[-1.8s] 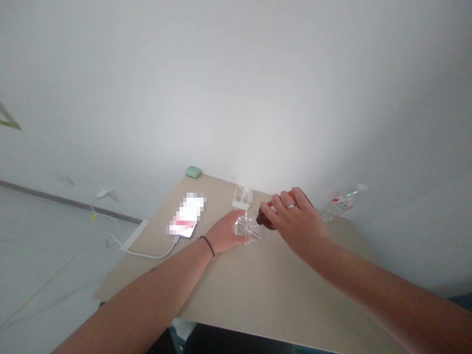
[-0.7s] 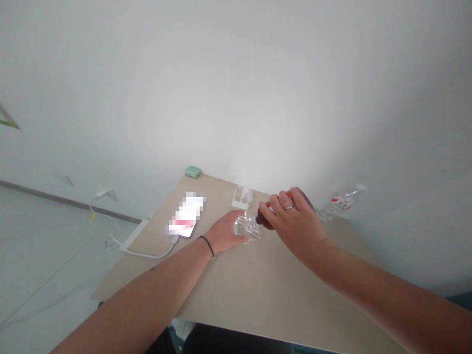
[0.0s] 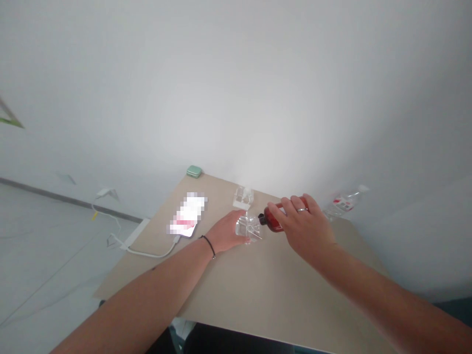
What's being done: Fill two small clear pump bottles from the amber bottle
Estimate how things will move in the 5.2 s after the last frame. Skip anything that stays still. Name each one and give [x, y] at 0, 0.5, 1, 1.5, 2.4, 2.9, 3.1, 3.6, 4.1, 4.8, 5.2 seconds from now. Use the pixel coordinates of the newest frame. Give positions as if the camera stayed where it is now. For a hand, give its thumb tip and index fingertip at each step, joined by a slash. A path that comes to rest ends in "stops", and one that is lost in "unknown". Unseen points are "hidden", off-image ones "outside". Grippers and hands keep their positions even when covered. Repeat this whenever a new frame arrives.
amber bottle: [280, 216] [283, 218] [281, 191] [270, 196] stops
right hand: [285, 215]/[273, 207] [281, 228]/[283, 205] [277, 189]/[288, 186] [266, 197]/[276, 190] [286, 223]/[279, 215] [284, 222]/[279, 213] stops

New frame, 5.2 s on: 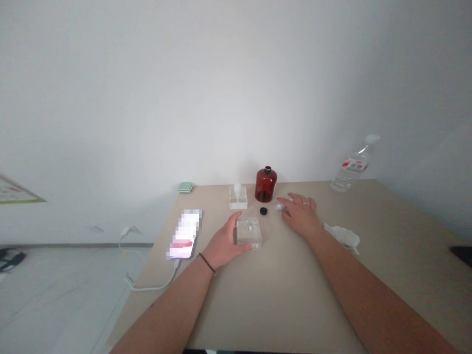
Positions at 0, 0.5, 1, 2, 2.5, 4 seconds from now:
white pump head: [280, 207] [280, 207] [280, 207] [280, 207] [280, 207] [258, 205]
crumpled white tissue: [343, 237] [330, 231] [258, 223] [230, 224] [237, 230] hidden
left hand: [251, 247]/[241, 212] [251, 247]/[241, 213] [251, 247]/[242, 212] [251, 243]/[248, 220] stops
right hand: [286, 209]/[279, 199] [332, 237]/[329, 224] [267, 219]/[257, 218] [237, 240]/[235, 245] [251, 252]/[247, 252] [255, 211]/[254, 205]

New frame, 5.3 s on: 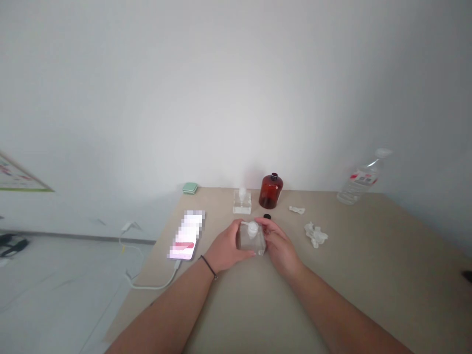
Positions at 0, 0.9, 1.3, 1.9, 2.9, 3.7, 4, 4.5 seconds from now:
left hand: [255, 253]/[247, 224] [256, 254]/[248, 222] [256, 254]/[248, 222] [256, 255]/[249, 222] [248, 227]/[250, 228] stops
right hand: [264, 237]/[257, 222] [256, 236]/[249, 222] [252, 233]/[247, 223] [250, 234]/[249, 224] [247, 237]/[250, 233] [249, 236]/[246, 228] [249, 236]/[249, 234] [251, 237]/[244, 230]

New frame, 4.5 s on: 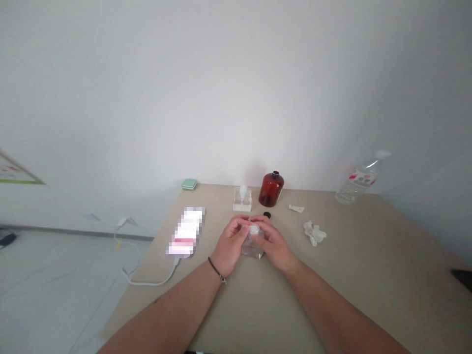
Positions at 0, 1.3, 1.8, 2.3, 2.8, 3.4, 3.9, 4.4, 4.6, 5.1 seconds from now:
small clear square bottle: [253, 246] [252, 241] [251, 240] [247, 236] [247, 233] [255, 238] [251, 232] [252, 237] [251, 237] [256, 242]
white pump head: [254, 230] [254, 231] [254, 229] [251, 225] [248, 222] [256, 227] [253, 221] [252, 227] [253, 224] [256, 233]
crumpled white tissue: [315, 233] [310, 227] [257, 223] [258, 224] [256, 227] [259, 220] [261, 225] [260, 228] [262, 230] [258, 225]
left hand: [249, 224]/[251, 228] [255, 257]/[245, 214] [255, 255]/[251, 221] [252, 250]/[243, 215] [249, 244]/[245, 219] [252, 249]/[242, 210] [259, 246]/[241, 210] [250, 252]/[240, 207] [245, 240]/[237, 210] [258, 262]/[252, 214]
right hand: [253, 234]/[246, 227] [314, 231]/[311, 225] [262, 236]/[245, 226] [257, 236]/[246, 227] [257, 227]/[249, 223] [257, 223]/[253, 211] [256, 224]/[259, 203] [256, 229]/[257, 204] [258, 225]/[260, 205] [255, 227]/[253, 207]

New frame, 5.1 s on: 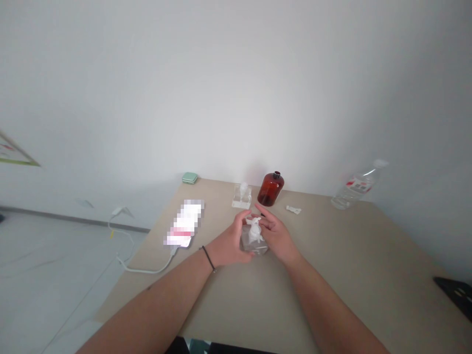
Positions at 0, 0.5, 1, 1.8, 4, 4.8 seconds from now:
small clear square bottle: [254, 238] [248, 234] [252, 233] [245, 226] [246, 225] [244, 222]
white pump head: [254, 229] [251, 223] [251, 222] [244, 215] [243, 212] [238, 206]
left hand: [255, 257]/[252, 211] [250, 248]/[242, 206] [254, 245]/[246, 209] [248, 238]/[236, 206] [251, 238]/[239, 217] [246, 229]/[233, 211]
right hand: [254, 224]/[253, 204] [255, 223]/[255, 205] [256, 219]/[252, 213] [275, 219]/[248, 208] [268, 227]/[254, 208] [273, 223]/[248, 209]

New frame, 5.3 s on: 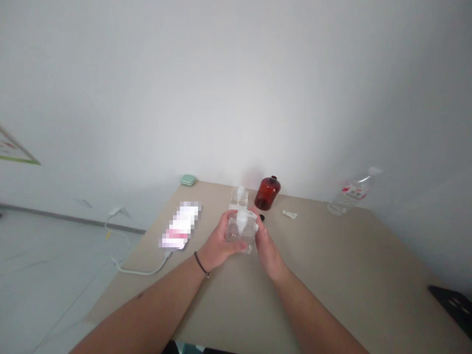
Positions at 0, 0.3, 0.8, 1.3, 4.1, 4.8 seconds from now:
small clear square bottle: [241, 229] [242, 222] [239, 228] [236, 226] [239, 227] [221, 187]
white pump head: [242, 216] [242, 207] [239, 215] [235, 213] [241, 213] [222, 174]
left hand: [247, 243]/[239, 212] [240, 228]/[235, 206] [246, 240]/[234, 215] [243, 238]/[230, 214] [246, 243]/[236, 213] [250, 254]/[237, 254]

